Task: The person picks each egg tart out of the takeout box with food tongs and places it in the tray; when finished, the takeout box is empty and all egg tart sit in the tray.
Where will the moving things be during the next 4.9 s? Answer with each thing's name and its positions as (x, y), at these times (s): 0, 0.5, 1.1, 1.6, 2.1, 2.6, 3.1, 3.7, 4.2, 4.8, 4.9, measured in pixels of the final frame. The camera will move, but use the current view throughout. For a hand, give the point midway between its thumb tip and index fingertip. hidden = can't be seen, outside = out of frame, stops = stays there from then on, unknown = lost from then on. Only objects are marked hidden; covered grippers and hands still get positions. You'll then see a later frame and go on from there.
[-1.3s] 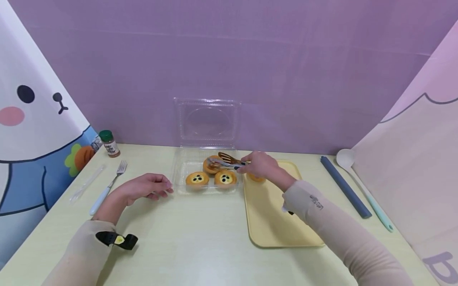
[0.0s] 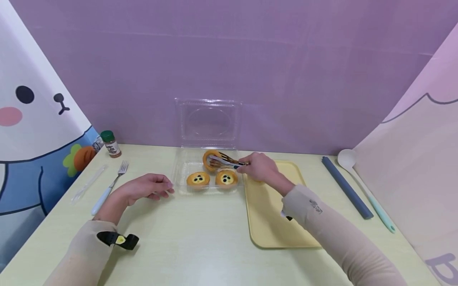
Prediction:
metal food tongs: (229, 162) (232, 160) (240, 157) (259, 157) (278, 161) (296, 169) (300, 179) (298, 181) (299, 182) (304, 179) (304, 179)
egg tart with red topping: (212, 160) (215, 156) (223, 151) (243, 148) (262, 151) (280, 159) (285, 171) stops
right hand: (236, 166) (240, 164) (251, 164) (271, 165) (289, 171) (307, 179) (311, 188) (309, 191) (309, 191) (313, 186) (313, 185)

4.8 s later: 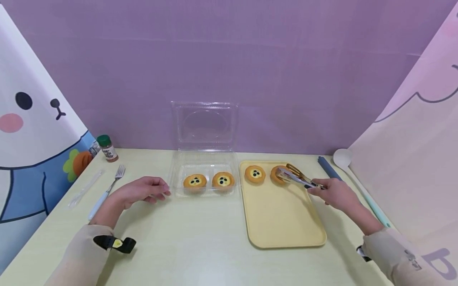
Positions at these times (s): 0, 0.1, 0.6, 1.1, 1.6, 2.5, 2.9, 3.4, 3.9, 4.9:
metal food tongs: (300, 179) (300, 179) (297, 178) (298, 178) (298, 176) (285, 163) (259, 163) (238, 166) (217, 176) (211, 177)
right hand: (308, 185) (309, 185) (306, 185) (307, 185) (308, 182) (293, 169) (270, 169) (248, 172) (227, 178) (221, 180)

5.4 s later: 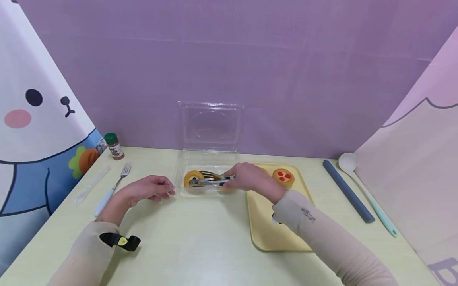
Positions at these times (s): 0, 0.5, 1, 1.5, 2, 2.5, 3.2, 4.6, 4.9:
metal food tongs: (212, 180) (209, 179) (210, 178) (215, 172) (221, 171) (233, 168) (255, 169) (288, 198) (287, 204)
egg tart with dark berries: (194, 180) (191, 179) (190, 176) (194, 170) (202, 168) (213, 163) (234, 161) (266, 186) (265, 193)
right hand: (222, 182) (218, 180) (218, 180) (223, 176) (232, 176) (244, 173) (266, 177) (300, 205) (299, 211)

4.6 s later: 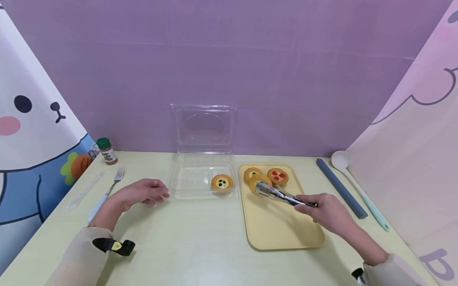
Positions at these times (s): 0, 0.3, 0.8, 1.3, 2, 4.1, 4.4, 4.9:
metal food tongs: (282, 196) (281, 203) (280, 206) (281, 203) (284, 200) (287, 198) stops
egg tart with dark berries: (260, 186) (259, 193) (258, 199) (254, 197) (255, 196) (260, 195) stops
right hand: (294, 203) (293, 209) (291, 213) (292, 211) (295, 208) (298, 203) (298, 201) (297, 199)

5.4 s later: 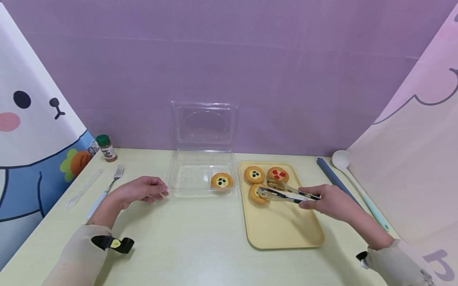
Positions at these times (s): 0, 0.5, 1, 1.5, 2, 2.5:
metal food tongs: (287, 192) (282, 183) (260, 172) (246, 170) (241, 171) hidden
right hand: (296, 198) (292, 188) (269, 176) (254, 171) (248, 170) unknown

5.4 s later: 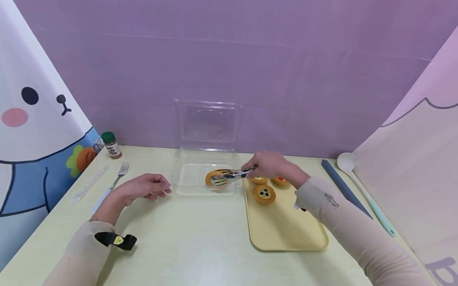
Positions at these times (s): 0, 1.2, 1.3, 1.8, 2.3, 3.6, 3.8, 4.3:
metal food tongs: (233, 175) (233, 173) (234, 172) (250, 161) (280, 164) (308, 204) (308, 204) (316, 199)
egg tart with dark berries: (216, 180) (215, 176) (215, 174) (227, 160) (257, 158) (287, 199) (287, 199) (290, 196)
right hand: (242, 175) (244, 174) (245, 173) (261, 167) (290, 171) (322, 211) (322, 212) (326, 205)

